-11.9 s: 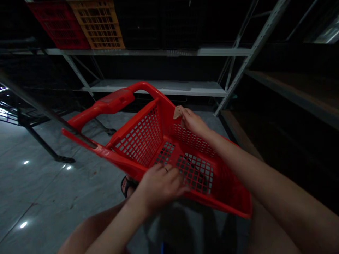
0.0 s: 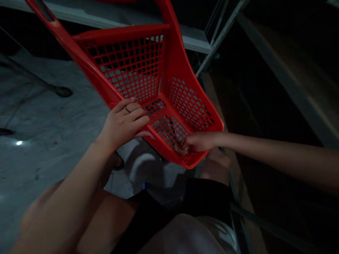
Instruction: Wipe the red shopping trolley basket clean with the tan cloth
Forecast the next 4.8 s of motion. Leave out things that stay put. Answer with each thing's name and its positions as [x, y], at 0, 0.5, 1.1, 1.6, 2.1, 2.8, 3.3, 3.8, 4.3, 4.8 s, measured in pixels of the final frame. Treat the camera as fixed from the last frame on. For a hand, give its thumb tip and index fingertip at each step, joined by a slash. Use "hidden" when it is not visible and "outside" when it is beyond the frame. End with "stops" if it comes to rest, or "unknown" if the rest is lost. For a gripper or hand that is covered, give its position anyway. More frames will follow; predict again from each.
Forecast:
red shopping trolley: [156, 95] [153, 90] [142, 96] [144, 105] [169, 102] [191, 106] [190, 112] [191, 111] [195, 112] [195, 111]
tan cloth: [182, 148] [162, 158] [126, 147] [88, 138] [112, 97] [178, 63] [156, 88] [158, 85] [160, 83] [159, 77]
left hand: [151, 128]/[146, 122] [123, 124]/[134, 112] [122, 151]/[138, 144] [89, 138]/[99, 134] [120, 98]/[118, 101] [174, 70]/[181, 71] [163, 99]/[165, 94] unknown
right hand: [190, 150]/[187, 158] [156, 149]/[146, 143] [170, 116]/[167, 118] [152, 142]/[155, 136] [157, 143]/[164, 142] [167, 151]/[173, 151] [176, 150]/[179, 151] [177, 149]/[179, 150] [179, 150]/[180, 150] [188, 147]/[188, 151]

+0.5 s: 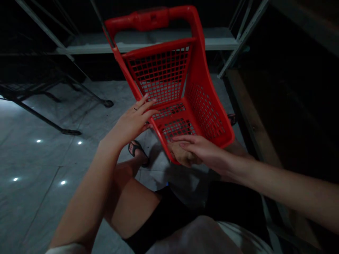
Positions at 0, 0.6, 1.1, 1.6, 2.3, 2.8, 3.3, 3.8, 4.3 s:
red shopping trolley: [175, 95] [166, 101] [167, 108] [189, 104] [211, 106] [211, 112] [212, 111] [216, 112] [215, 111]
tan cloth: [183, 154] [153, 142] [127, 135] [143, 104] [198, 69] [177, 93] [179, 90] [181, 88] [180, 83]
left hand: [151, 124]/[159, 114] [150, 146]/[162, 140] [128, 135]/[134, 133] [149, 104]/[147, 106] [193, 76]/[201, 74] [184, 102]/[186, 97] unknown
right hand: [178, 145]/[169, 140] [190, 116]/[187, 119] [174, 139]/[177, 135] [178, 140]/[185, 140] [188, 148]/[193, 149] [196, 147]/[200, 149] [197, 147]/[199, 148] [199, 148]/[200, 149] [209, 145]/[209, 150]

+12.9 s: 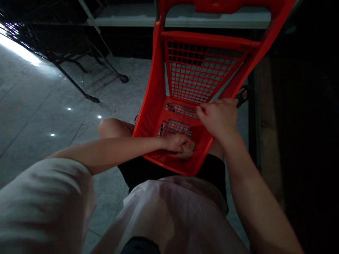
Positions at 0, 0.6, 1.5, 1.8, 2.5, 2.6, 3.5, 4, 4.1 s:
red shopping trolley: [191, 99] [189, 97] [194, 106] [193, 112] [200, 100] [196, 97] [198, 99] [197, 101] [197, 101]
tan cloth: [185, 150] [184, 134] [182, 106] [196, 48] [223, 72] [231, 85] [203, 50] [218, 60] [226, 53]
right hand: [199, 106]/[201, 110] [201, 108]/[202, 111] [204, 113]/[204, 119] [207, 118]/[205, 126] [207, 114]/[205, 120] [203, 113]/[202, 118] [214, 106]/[212, 114] [209, 83]/[219, 63] [218, 59]/[232, 38]

